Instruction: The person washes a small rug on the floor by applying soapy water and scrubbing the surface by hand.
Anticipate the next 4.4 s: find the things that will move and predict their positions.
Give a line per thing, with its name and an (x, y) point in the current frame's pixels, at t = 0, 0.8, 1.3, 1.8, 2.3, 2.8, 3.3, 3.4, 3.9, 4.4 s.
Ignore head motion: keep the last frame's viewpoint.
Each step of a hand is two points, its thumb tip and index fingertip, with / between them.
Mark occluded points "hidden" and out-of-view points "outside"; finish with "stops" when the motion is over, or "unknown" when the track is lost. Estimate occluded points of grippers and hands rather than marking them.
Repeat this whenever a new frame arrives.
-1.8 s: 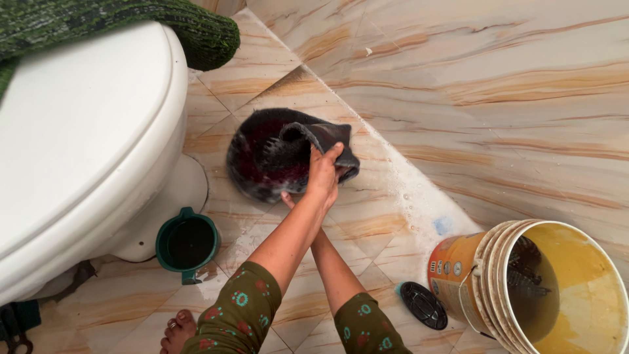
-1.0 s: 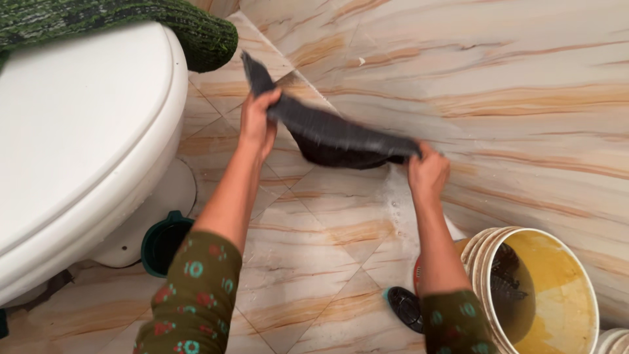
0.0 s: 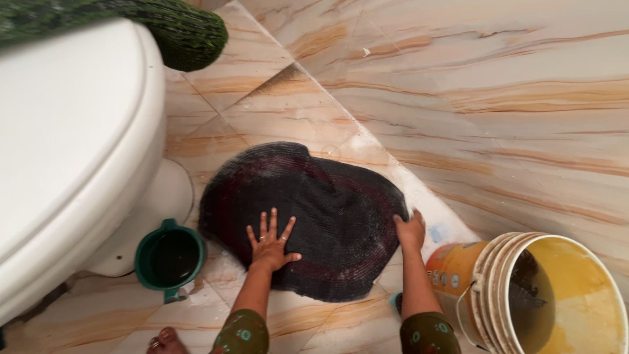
dark oval rug with maroon ring: (303, 218) (309, 192) (309, 192) (309, 192) (309, 192) (309, 192) (311, 188) stops
blue soap bar: (437, 234) hidden hidden (408, 199) (317, 189) stops
left hand: (300, 259)/(293, 217) (311, 228)/(296, 192) (312, 230)/(300, 190) (313, 229)/(301, 191) (313, 232)/(297, 189) (312, 231)/(297, 188) (315, 229)/(299, 187) (313, 229)/(301, 188) (221, 210)/(228, 202) (169, 237)/(172, 239)
right hand: (395, 213)/(417, 204) (430, 216)/(435, 216) (431, 215)/(455, 217) (414, 191)/(421, 184) (320, 198)/(326, 179) (401, 189)/(425, 191) (324, 211)/(341, 189) (325, 206)/(341, 183) (327, 213)/(345, 194) (320, 238)/(336, 213)

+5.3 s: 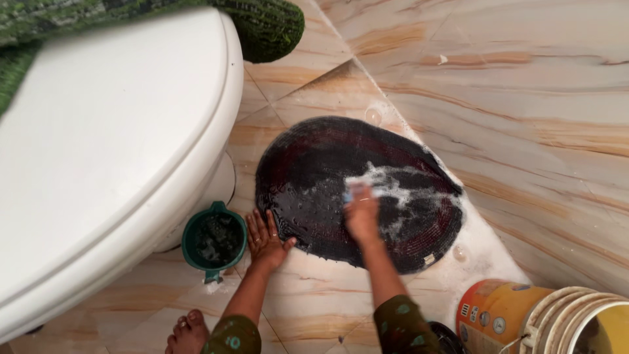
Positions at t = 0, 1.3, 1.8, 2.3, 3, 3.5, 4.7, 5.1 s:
blue soap bar: (353, 195) (413, 164) hidden hidden (384, 232) (371, 233) (388, 277) (444, 269)
left hand: (295, 239)/(268, 210) (298, 246)/(271, 211) (299, 247)/(271, 213) (300, 249)/(274, 213) (239, 310)/(215, 298) (199, 329)/(193, 325) (303, 248)/(304, 228) (297, 255)/(279, 213)
right hand: (351, 208)/(357, 187) (393, 159)/(410, 149) (333, 151)/(337, 142) (293, 157)/(290, 144) (372, 235)/(375, 215) (368, 235)/(372, 215) (372, 271)/(375, 257) (354, 238)/(391, 225)

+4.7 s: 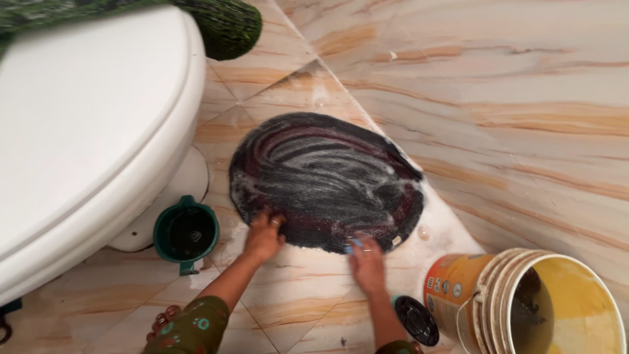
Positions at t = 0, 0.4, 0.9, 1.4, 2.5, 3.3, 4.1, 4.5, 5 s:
blue soap bar: (356, 246) (403, 235) stops
left hand: (282, 237)/(283, 219) (278, 245)/(258, 207) (277, 254)/(262, 203) stops
right hand: (349, 254)/(350, 241) (330, 225)/(364, 211) (387, 202)/(415, 194) (319, 189)/(338, 170) (344, 209)/(363, 197) (288, 193)/(302, 171) (273, 192)/(287, 164) (378, 178)/(406, 169) (266, 198)/(272, 167)

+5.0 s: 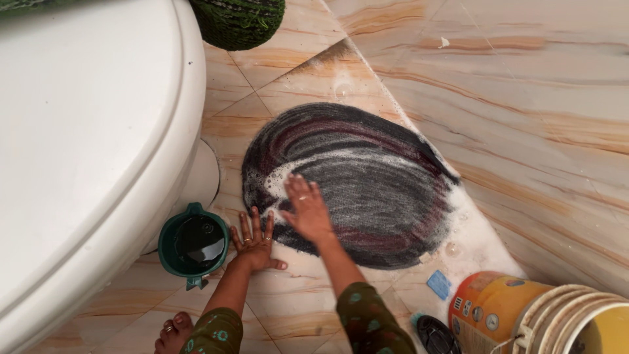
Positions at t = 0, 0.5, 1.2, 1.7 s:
left hand: (286, 271)/(270, 213) (286, 272)/(269, 213) (318, 253)/(292, 218) (281, 190)/(259, 171)
right hand: (275, 208)/(283, 175) (357, 208)/(393, 202) (360, 240)/(378, 214) (363, 240)/(378, 215)

